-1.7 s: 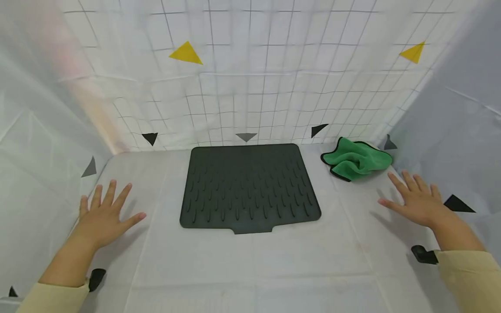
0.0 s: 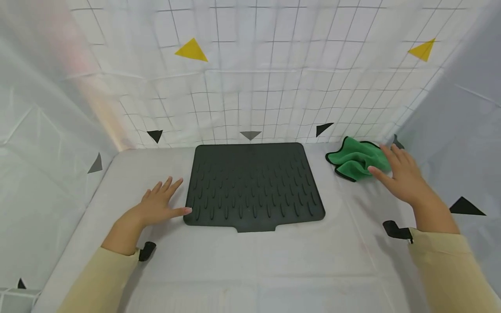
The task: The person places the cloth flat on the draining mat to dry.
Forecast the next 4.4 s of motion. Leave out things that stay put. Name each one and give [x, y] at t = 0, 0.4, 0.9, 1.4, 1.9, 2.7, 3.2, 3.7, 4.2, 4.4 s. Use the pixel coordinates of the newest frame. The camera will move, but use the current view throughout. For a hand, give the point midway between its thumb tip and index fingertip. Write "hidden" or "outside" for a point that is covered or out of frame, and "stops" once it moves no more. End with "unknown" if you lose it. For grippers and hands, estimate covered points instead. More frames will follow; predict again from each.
green cloth with black trim: [358, 159] [358, 159] [358, 159] [358, 159] [357, 159] [351, 164] [351, 162] [347, 157] [333, 150] [320, 147]
right hand: [382, 157] [377, 153] [377, 152] [380, 153] [376, 157] [373, 151] [374, 144] [371, 135] [354, 122] [342, 116]

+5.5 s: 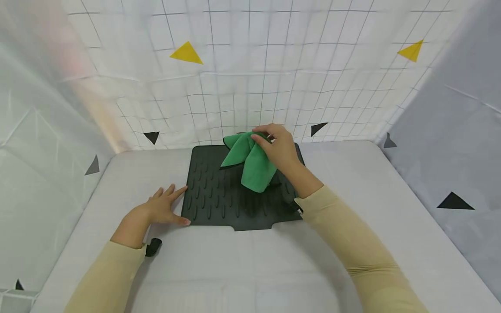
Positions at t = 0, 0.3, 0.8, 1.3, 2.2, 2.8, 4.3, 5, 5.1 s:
green cloth with black trim: [251, 159] [248, 170] [249, 177] [249, 177] [252, 177] [252, 177] [252, 175] [250, 166] [250, 168]
right hand: [258, 134] [248, 148] [246, 161] [246, 165] [266, 151] [282, 151] [281, 162] [285, 145] [284, 148]

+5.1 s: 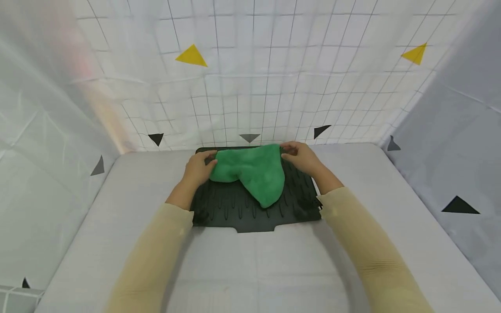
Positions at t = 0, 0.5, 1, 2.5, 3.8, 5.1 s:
left hand: [221, 155] [220, 160] [226, 165] [231, 181] [236, 165] [217, 163]
right hand: [287, 149] [292, 166] [283, 181] [305, 155] [302, 170] [308, 153]

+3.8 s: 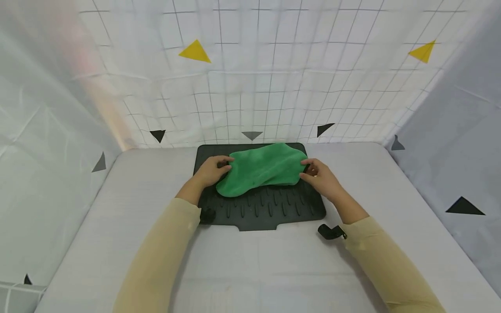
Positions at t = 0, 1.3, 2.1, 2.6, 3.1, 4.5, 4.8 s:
green cloth with black trim: [261, 168] [260, 170] [258, 175] [257, 175] [258, 174] [258, 185] [258, 185]
left hand: [238, 163] [220, 161] [221, 179] [222, 187] [221, 182] [223, 207] [222, 207]
right hand: [306, 169] [311, 152] [306, 168] [305, 183] [305, 178] [306, 200] [307, 203]

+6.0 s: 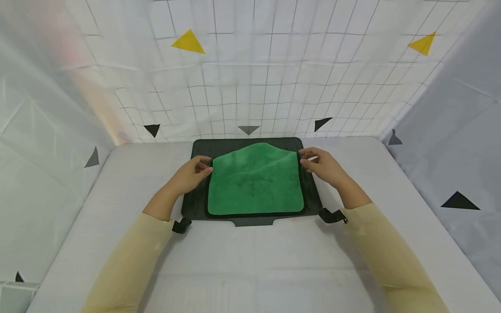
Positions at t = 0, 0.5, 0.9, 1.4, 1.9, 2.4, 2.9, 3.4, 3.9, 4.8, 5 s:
left hand: [217, 164] [221, 160] [223, 159] [216, 159] [217, 179] [219, 162] [218, 156] [219, 160] [217, 152] stops
right hand: [306, 156] [301, 154] [298, 156] [300, 154] [298, 171] [296, 157] [297, 154] [295, 155] [294, 149] stops

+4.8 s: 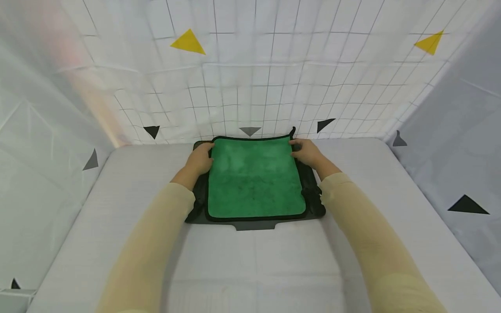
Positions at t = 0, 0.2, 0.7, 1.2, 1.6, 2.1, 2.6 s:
left hand: [218, 151] [218, 153] [221, 149] [232, 155] [230, 158] [230, 166] unknown
right hand: [294, 148] [294, 149] [294, 143] [281, 150] [283, 151] [280, 163] unknown

